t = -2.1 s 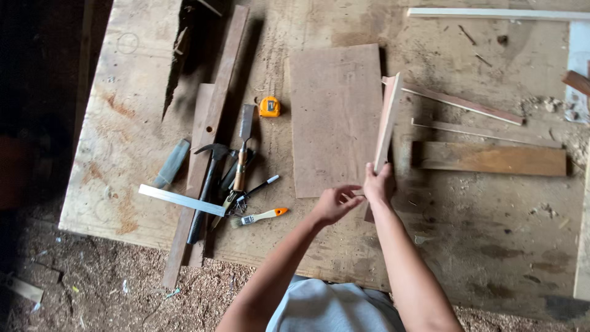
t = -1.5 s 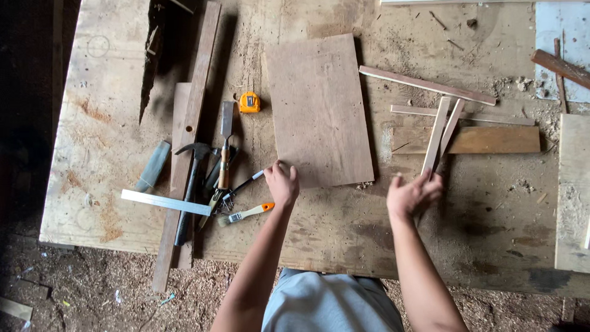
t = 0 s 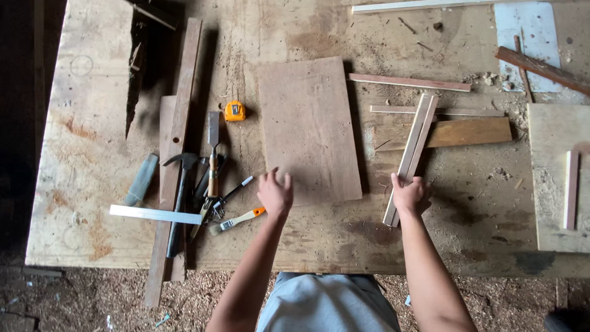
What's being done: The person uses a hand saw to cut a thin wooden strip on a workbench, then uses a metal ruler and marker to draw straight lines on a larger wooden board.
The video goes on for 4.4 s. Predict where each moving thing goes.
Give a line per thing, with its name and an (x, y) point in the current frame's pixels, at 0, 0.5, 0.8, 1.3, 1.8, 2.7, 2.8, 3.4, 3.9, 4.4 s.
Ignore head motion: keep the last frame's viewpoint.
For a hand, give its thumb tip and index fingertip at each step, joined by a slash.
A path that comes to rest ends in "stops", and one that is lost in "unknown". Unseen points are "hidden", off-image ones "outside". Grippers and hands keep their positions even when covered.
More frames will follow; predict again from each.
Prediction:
pair of pale wooden strips: (411, 157) (350, 135) (365, 132) (422, 144) (421, 156) stops
metal ruler: (156, 214) (156, 214) (156, 214) (156, 214) (161, 213) (206, 153) (239, 152) (296, 137) (284, 112) (282, 107)
left hand: (288, 174)/(277, 168) (328, 176)/(324, 170) (302, 186)/(301, 182) (283, 200)/(283, 195) (208, 220)/(214, 225) (250, 194)/(251, 197) (274, 195)/(272, 195) (301, 181)/(295, 171) (291, 142)/(283, 132) (285, 107)/(272, 90)
right hand: (394, 179)/(412, 184) (340, 161)/(358, 158) (352, 159)/(367, 156) (386, 169)/(399, 167) (244, 203)/(248, 199) (256, 183)/(256, 185) (282, 182)/(282, 184) (320, 171)/(319, 172) (311, 155)/(322, 142) (305, 152)/(307, 139)

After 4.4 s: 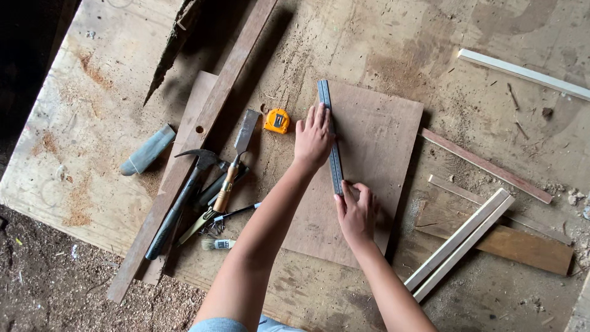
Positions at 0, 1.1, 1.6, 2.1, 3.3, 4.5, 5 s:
metal ruler: (331, 137) (333, 139) (333, 144) (334, 144) (339, 147) (339, 145) (338, 142)
thin reddish wooden strip: (487, 166) (497, 158) (498, 121) stops
left hand: (333, 136)/(326, 110) (343, 137)/(324, 112) (336, 151)/(335, 125) (330, 155)/(334, 131) (336, 163)/(339, 136) (335, 158)/(339, 132) (333, 157)/(338, 130)
right hand: (336, 197)/(344, 183) (371, 194)/(396, 191) (338, 179)/(348, 159) (333, 170)/(336, 150) (350, 180)/(343, 156) (347, 175)/(341, 151) (347, 173)/(340, 150)

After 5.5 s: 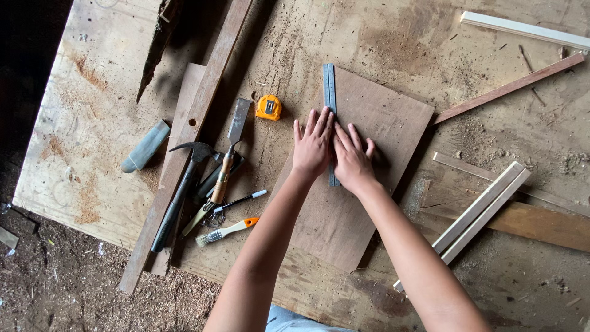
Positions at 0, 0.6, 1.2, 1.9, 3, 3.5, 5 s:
black marker with white end: (243, 200) (243, 200) (243, 200) (243, 200) hidden (382, 167) (358, 95)
left hand: (329, 142)/(330, 113) (328, 141)/(330, 114) (329, 141)/(330, 114) (314, 126)/(316, 108) (228, 204)/(229, 197) (336, 192)/(334, 197) (332, 162)/(328, 100)
right hand: (344, 157)/(334, 133) (341, 157)/(333, 135) (341, 158)/(334, 133) (329, 142)/(330, 119) (246, 203)/(246, 198) (373, 163)/(376, 171) (346, 89)/(351, 87)

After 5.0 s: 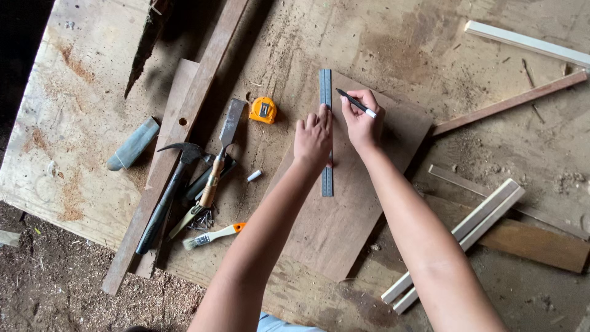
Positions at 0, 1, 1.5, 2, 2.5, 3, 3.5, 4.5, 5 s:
black marker with white end: (356, 103) (347, 91) (347, 93) (347, 91) (346, 88) (347, 83) (350, 101) (350, 171) (347, 173)
left hand: (326, 170)/(326, 106) (333, 140)/(328, 103) (329, 123)/(327, 96) (324, 116)/(327, 97) (325, 116)/(328, 96) (324, 115)/(327, 95) (327, 116)/(325, 97) stops
right hand: (344, 97)/(349, 95) (337, 85)/(344, 86) (337, 85)/(343, 83) (336, 83)/(343, 81) (336, 82)/(343, 79) (336, 78)/(341, 77) (338, 98)/(343, 97) (336, 168)/(342, 169) (334, 170)/(339, 171)

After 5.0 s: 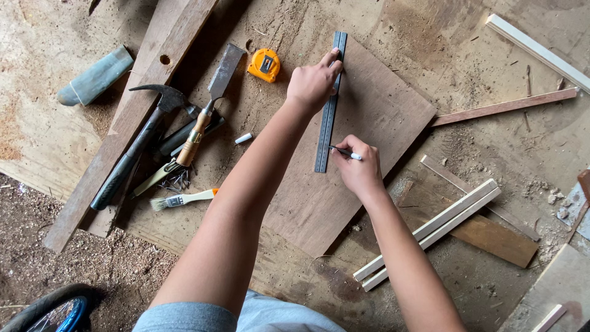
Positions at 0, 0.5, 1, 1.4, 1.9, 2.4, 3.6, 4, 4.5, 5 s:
metal ruler: (330, 102) (316, 127) (313, 152) (316, 151) (334, 142) (357, 138) (360, 139) (359, 140) (344, 146) (299, 175)
black marker with white end: (347, 152) (373, 178) (365, 180) (351, 190) (359, 164) (366, 173) (361, 181) (369, 181) (355, 167) (348, 167)
left hand: (332, 93)/(336, 63) (311, 128)/(310, 101) (313, 153)/(295, 135) (298, 150)/(303, 146) (324, 140)/(321, 136) (349, 138)/(341, 132) (317, 141)/(311, 124) (309, 140)/(298, 118) (300, 170)/(300, 158) (258, 194)/(259, 181)
right hand: (334, 148)/(339, 149) (364, 163)/(366, 155) (352, 173)/(368, 161) (344, 182)/(358, 174) (350, 154)/(373, 149) (358, 164)/(380, 156) (350, 172)/(376, 162) (357, 170)/(381, 164) (343, 163)/(358, 148) (326, 167)/(348, 150)

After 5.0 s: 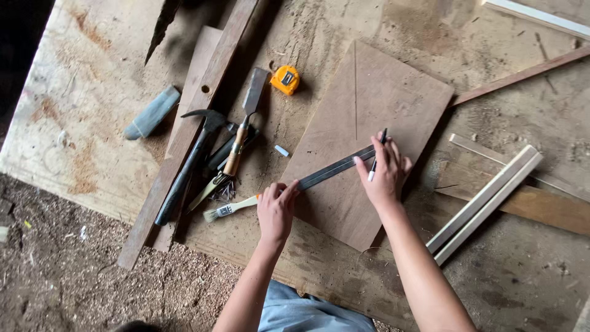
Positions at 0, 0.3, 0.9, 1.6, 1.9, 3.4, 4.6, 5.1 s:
metal ruler: (332, 170) (330, 170) (323, 174) (320, 172) (319, 175) (320, 172) (320, 175) (324, 180)
black marker with white end: (377, 155) (387, 157) (377, 159) (369, 155) (368, 155) (391, 138) (396, 133) (411, 136)
left hand: (297, 193)/(296, 181) (279, 199)/(267, 188) (277, 206)/(268, 195) (325, 186)/(322, 168) (350, 189)/(330, 163) (356, 192)/(329, 164) (355, 195)/(331, 167) (353, 195)/(336, 173)
right hand: (356, 159)/(374, 138) (356, 159)/(384, 138) (345, 163)/(373, 143) (338, 161)/(365, 138) (338, 162)/(363, 138) (373, 137)/(369, 130) (381, 132)/(383, 131) (400, 131)/(399, 124)

